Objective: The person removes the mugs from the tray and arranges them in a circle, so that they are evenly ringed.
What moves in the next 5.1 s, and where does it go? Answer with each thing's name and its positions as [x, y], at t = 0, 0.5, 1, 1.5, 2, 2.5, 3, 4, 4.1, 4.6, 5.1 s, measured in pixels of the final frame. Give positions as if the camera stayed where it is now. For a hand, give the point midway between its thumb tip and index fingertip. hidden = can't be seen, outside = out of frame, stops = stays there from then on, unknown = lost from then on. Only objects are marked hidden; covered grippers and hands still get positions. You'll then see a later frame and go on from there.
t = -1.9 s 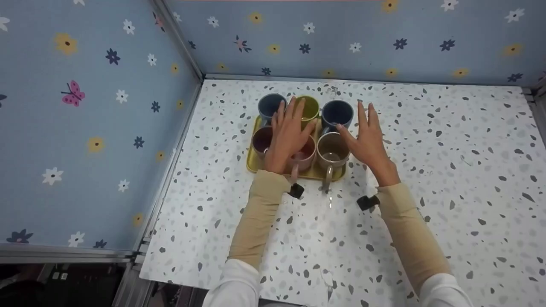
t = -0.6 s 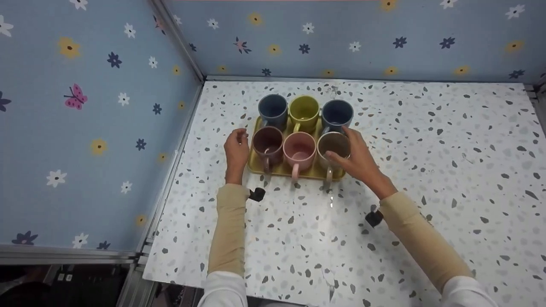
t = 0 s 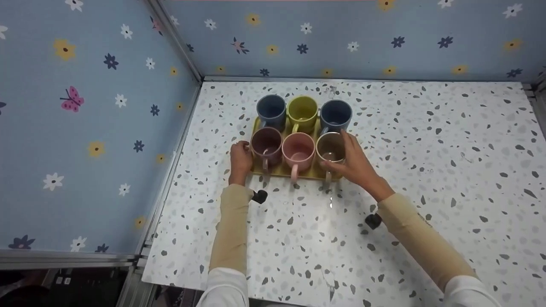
beige mug: [331, 152] [331, 152] [331, 152] [337, 150] [351, 149] [370, 147] [389, 144] [428, 137] [429, 137] [436, 134] [436, 135]
right hand: [325, 142] [325, 143] [322, 145] [330, 143] [345, 141] [365, 140] [385, 135] [427, 128] [428, 127] [434, 123] [435, 124]

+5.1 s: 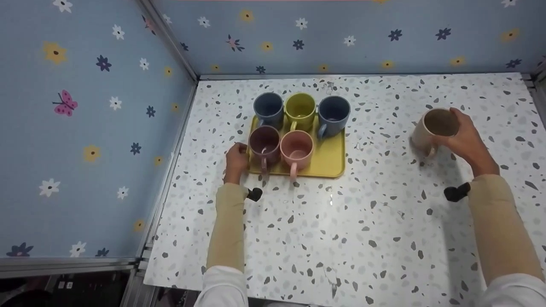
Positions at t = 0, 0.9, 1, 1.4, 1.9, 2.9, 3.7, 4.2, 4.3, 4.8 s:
blue mug: [334, 113] [334, 113] [334, 113] [334, 113] [334, 113] [333, 113] [333, 114] [336, 114] [338, 114] [360, 128]
right hand: [434, 117] [417, 102] [411, 100] [391, 98] [364, 101] [331, 109] [328, 107] [332, 108] [334, 109] [356, 122]

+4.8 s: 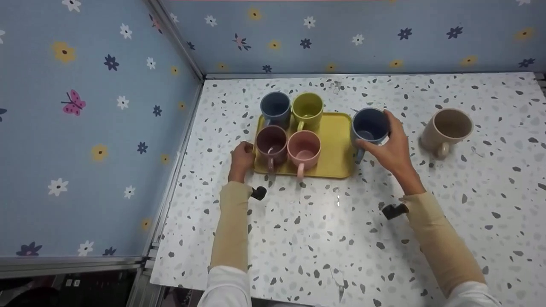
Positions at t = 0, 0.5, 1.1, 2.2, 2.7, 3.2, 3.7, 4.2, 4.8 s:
blue mug: [369, 129] [398, 142] [419, 159] [442, 163] [454, 163] [458, 162] stops
right hand: [365, 122] [394, 136] [416, 151] [440, 155] [454, 155] [460, 153] [461, 153] [463, 150] [438, 129]

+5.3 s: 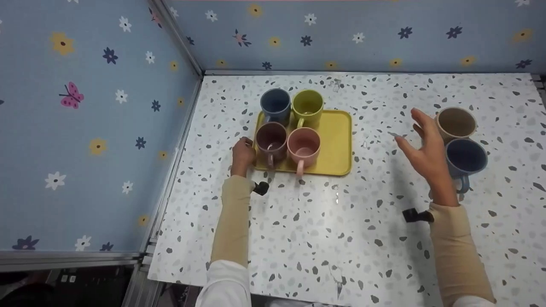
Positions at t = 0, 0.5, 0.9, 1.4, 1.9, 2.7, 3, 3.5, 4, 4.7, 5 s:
pink mug: [304, 146] [304, 146] [304, 146] [304, 146] [304, 146] [303, 145] [303, 146] [310, 152] [327, 154] [352, 157] [365, 162]
right hand: [398, 120] [365, 123] [350, 125] [324, 133] [309, 140] [296, 138] [296, 140] [302, 148] [320, 149] [344, 151] [359, 156]

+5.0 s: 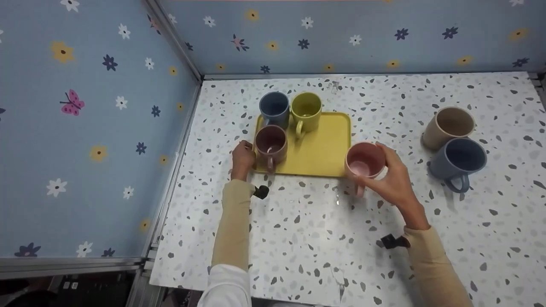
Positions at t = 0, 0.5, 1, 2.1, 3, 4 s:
pink mug: [364, 163] [388, 173] [405, 178] [429, 187] [436, 187] [440, 186]
right hand: [358, 157] [382, 167] [401, 172] [423, 180] [432, 179] [436, 178]

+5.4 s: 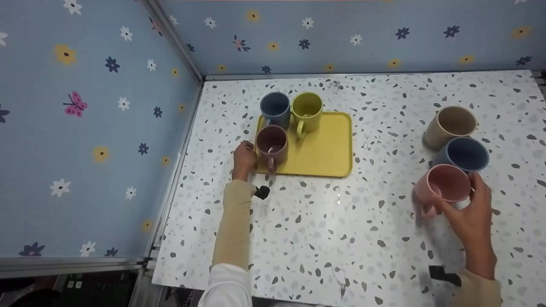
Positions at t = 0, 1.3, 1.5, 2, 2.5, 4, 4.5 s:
right hand: [444, 180] [411, 139] [402, 132] [380, 121] [359, 115] [316, 110] [309, 109]

